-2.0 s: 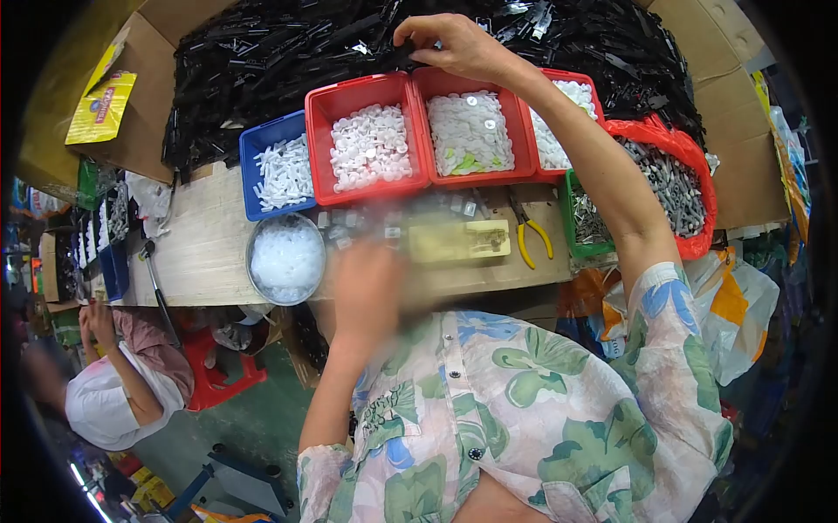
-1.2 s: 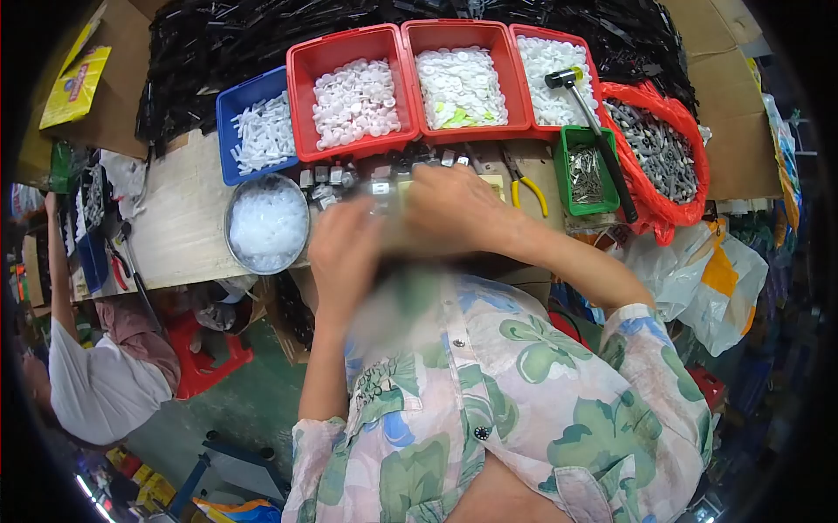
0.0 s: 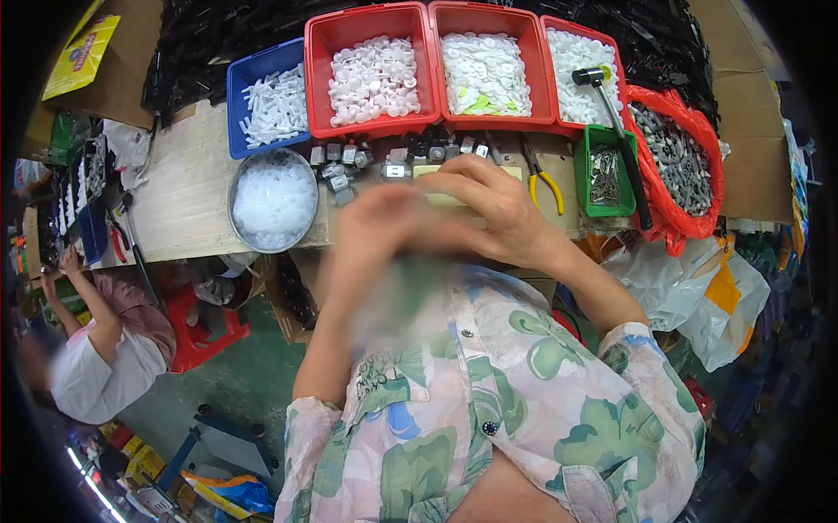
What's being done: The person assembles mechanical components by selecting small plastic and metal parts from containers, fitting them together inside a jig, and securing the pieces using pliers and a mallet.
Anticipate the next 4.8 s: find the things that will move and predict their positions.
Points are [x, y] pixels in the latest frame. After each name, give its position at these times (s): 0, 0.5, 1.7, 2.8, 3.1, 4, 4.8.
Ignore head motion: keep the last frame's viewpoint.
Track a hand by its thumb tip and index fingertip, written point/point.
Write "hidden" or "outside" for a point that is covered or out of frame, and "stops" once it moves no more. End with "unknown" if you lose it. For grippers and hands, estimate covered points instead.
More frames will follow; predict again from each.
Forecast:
left hand: [417, 212]/[414, 196] [423, 212]/[423, 186] [428, 201]/[431, 181] [371, 89]/[367, 80] [368, 86]/[367, 81] [459, 164]/[452, 164] [489, 195]/[483, 178]
right hand: [434, 227]/[433, 189] [452, 211]/[449, 188] [509, 179]/[514, 161] [599, 174]/[602, 171] [605, 177]/[608, 173] [511, 180]/[509, 169] [506, 195]/[509, 184]

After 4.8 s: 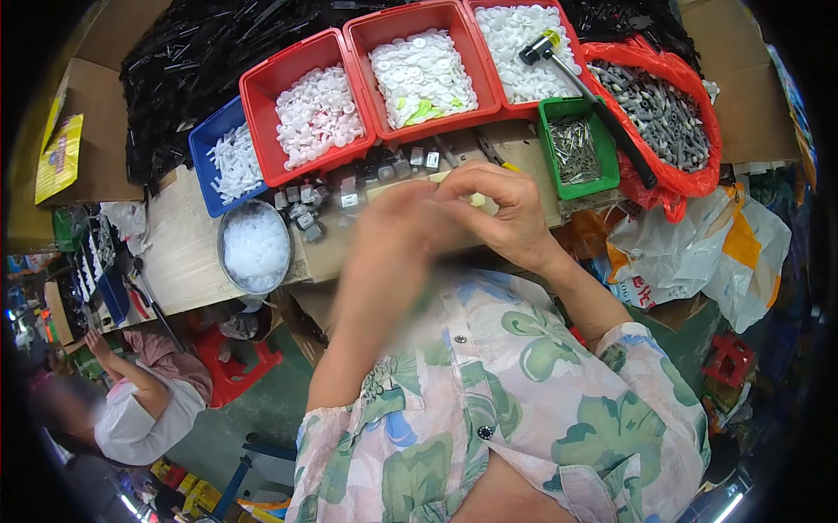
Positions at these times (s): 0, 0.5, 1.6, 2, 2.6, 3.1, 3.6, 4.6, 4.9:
flat white plastic gear: hidden hidden hidden hidden [422, 103] [464, 156] [456, 162] hidden hidden
thin metal pin: hidden hidden hidden hidden [545, 142] [471, 155] [462, 160] hidden hidden
left hand: [432, 209]/[425, 192] [420, 228]/[402, 199] [413, 229]/[403, 203] [389, 132]/[391, 122] [417, 105]/[415, 103] [453, 150]/[454, 150] [443, 170]/[442, 157] [410, 224]/[420, 205] [407, 232]/[417, 210]
right hand: [444, 207]/[444, 195] [423, 205]/[422, 195] [511, 156]/[514, 149] [562, 158]/[565, 151] [547, 143]/[550, 140] [476, 162]/[482, 150] [470, 176]/[475, 159] [429, 201]/[429, 196] [427, 201]/[429, 197]

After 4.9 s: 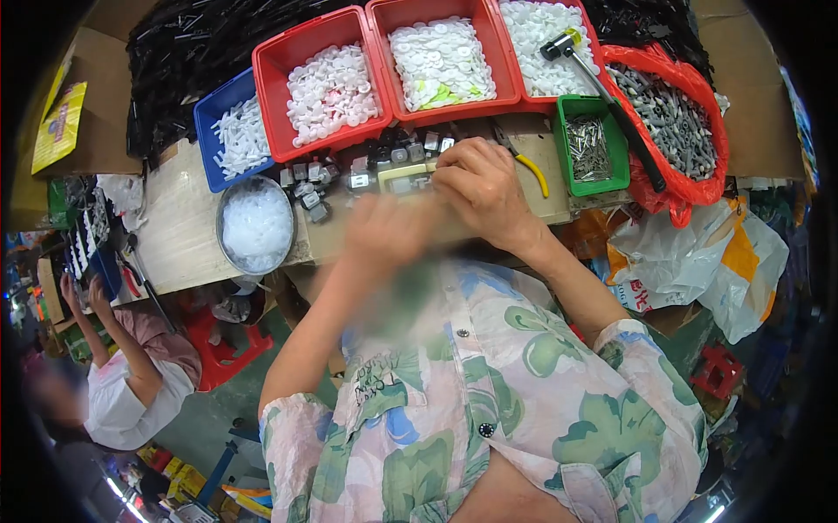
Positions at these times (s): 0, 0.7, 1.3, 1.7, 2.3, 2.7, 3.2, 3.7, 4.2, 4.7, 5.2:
white plastic wheel: hidden hidden hidden hidden [593, 159] [602, 154] [615, 148] [563, 146] [564, 155] [556, 163] hidden
thin metal pin: hidden hidden hidden hidden [615, 114] [626, 143] [627, 153] [568, 150] [561, 157] [554, 165] hidden
left hand: [417, 218]/[430, 195] [434, 215]/[437, 199] [539, 83]/[545, 81] [551, 83]/[551, 79] [541, 130]/[541, 120] [587, 162]/[586, 158] [609, 144]/[606, 142] [547, 139]/[548, 141] [549, 146]/[551, 150] [544, 160]/[542, 161] [520, 158]/[519, 164]
right hand: [441, 187]/[443, 183] [463, 179]/[461, 166] [579, 151]/[582, 147] [592, 149]/[594, 145] [617, 117]/[618, 113] [632, 150]/[634, 145] [631, 162]/[636, 156] [574, 158]/[584, 150] [569, 178]/[581, 168] [559, 180]/[571, 170] [558, 186]/[563, 175]

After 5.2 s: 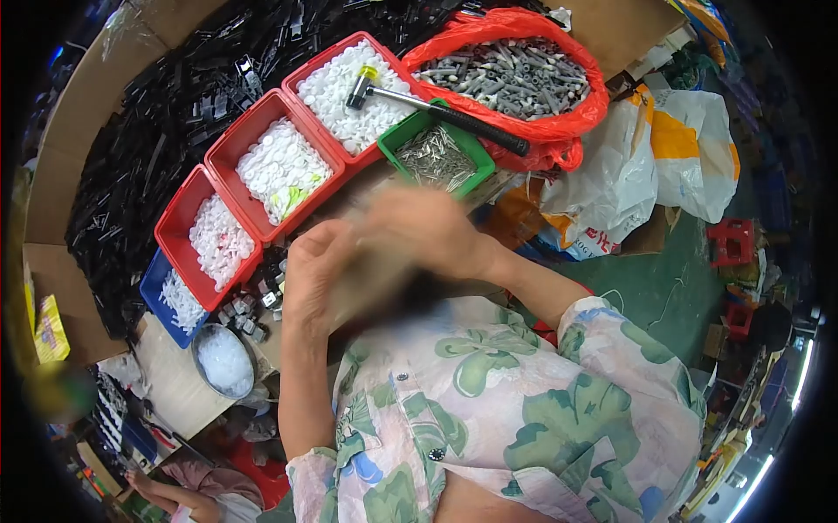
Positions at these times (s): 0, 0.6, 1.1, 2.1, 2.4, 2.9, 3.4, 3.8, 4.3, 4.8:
white plastic plunger rod: hidden hidden hidden hidden hidden hidden [169, 276] [164, 269] [194, 344] hidden
left hand: [348, 228]/[357, 229] [338, 291]/[320, 284] [326, 290]/[307, 283] [331, 293]/[322, 279] [333, 287]/[326, 276] [290, 306]/[280, 297] [170, 280]/[166, 274] [162, 277]/[158, 278] [188, 349]/[184, 347] [209, 347]/[204, 342]
right hand: [377, 238]/[372, 229] [333, 264]/[331, 256] [326, 281]/[323, 273] [328, 269]/[325, 262] [353, 233]/[348, 223] [500, 92]/[481, 76] [493, 72]/[479, 57] [487, 78]/[473, 62] [447, 86]/[430, 68] [410, 128]/[397, 113]

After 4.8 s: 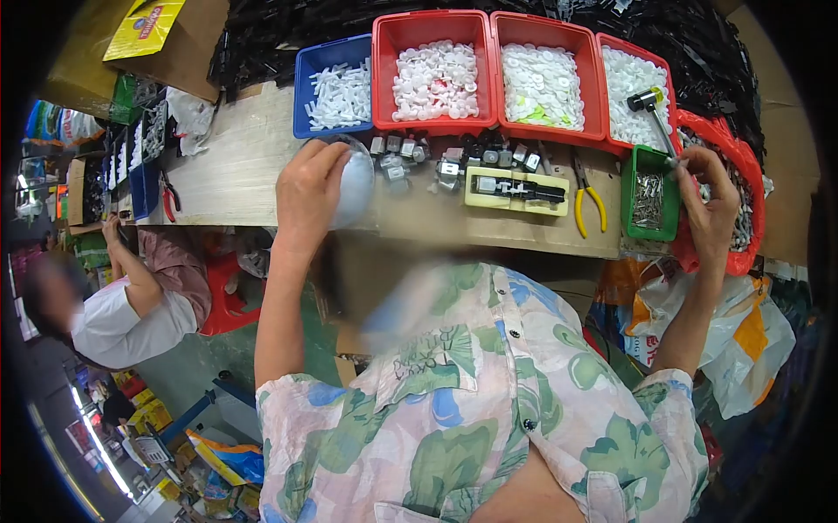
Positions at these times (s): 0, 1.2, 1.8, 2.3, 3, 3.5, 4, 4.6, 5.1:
white plastic plunger rod: hidden [472, 182] [509, 182] [524, 184] [522, 187] hidden hidden hidden hidden
grey cylinder part: [678, 163] [520, 178] [530, 186] [544, 190] [543, 191] stops
left hand: [347, 158]/[345, 150] [450, 184]/[452, 170] [498, 179]/[500, 172] [512, 182]/[516, 176] [516, 201]/[522, 174] [528, 194]/[531, 185] [525, 196]/[528, 186] [521, 194]/[525, 180] [517, 186]/[524, 173]
right hand: [683, 171]/[683, 153] [540, 183]/[546, 164] [554, 194]/[556, 175] [561, 193]/[561, 182] [565, 192]/[566, 191] [562, 196]/[565, 192] [576, 166]/[582, 149] [518, 1]/outside outside

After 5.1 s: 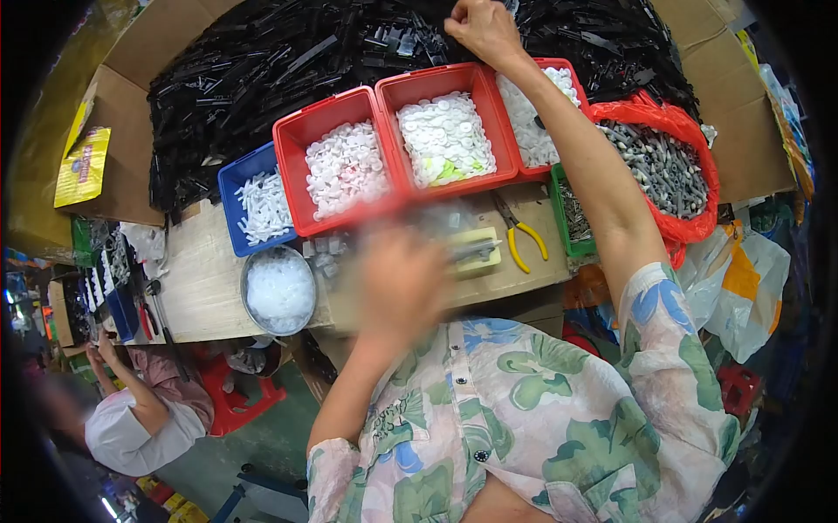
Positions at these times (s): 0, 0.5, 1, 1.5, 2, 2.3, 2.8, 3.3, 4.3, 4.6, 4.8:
mallet with yellow and black head: [566, 150] [566, 150] [566, 150] [566, 150] [566, 150] [603, 172] [538, 293] [543, 337] [478, 322] [473, 315] [483, 313]
black plastic housing cover: [458, 16] [397, 189] [452, 249] [439, 256] [458, 252] [461, 247] [461, 247] [461, 246] [440, 255] stops
left hand: [438, 256]/[439, 244] [362, 203]/[375, 186] [407, 264]/[396, 228] [375, 270]/[364, 242] [457, 297]/[427, 240] [477, 302]/[447, 238] [477, 293]/[444, 234] [476, 292]/[445, 234] [480, 310]/[464, 266] [473, 310]/[463, 269] [445, 312]/[441, 280]
right hand: [448, 22]/[457, 18] [420, 198]/[418, 190] [474, 261]/[472, 232] [460, 264]/[456, 241] [538, 182]/[545, 162] [582, 145]/[592, 140] [528, 266]/[522, 250] [542, 271]/[543, 237] [493, 272]/[465, 245] [490, 271]/[460, 245] [495, 266]/[469, 238]

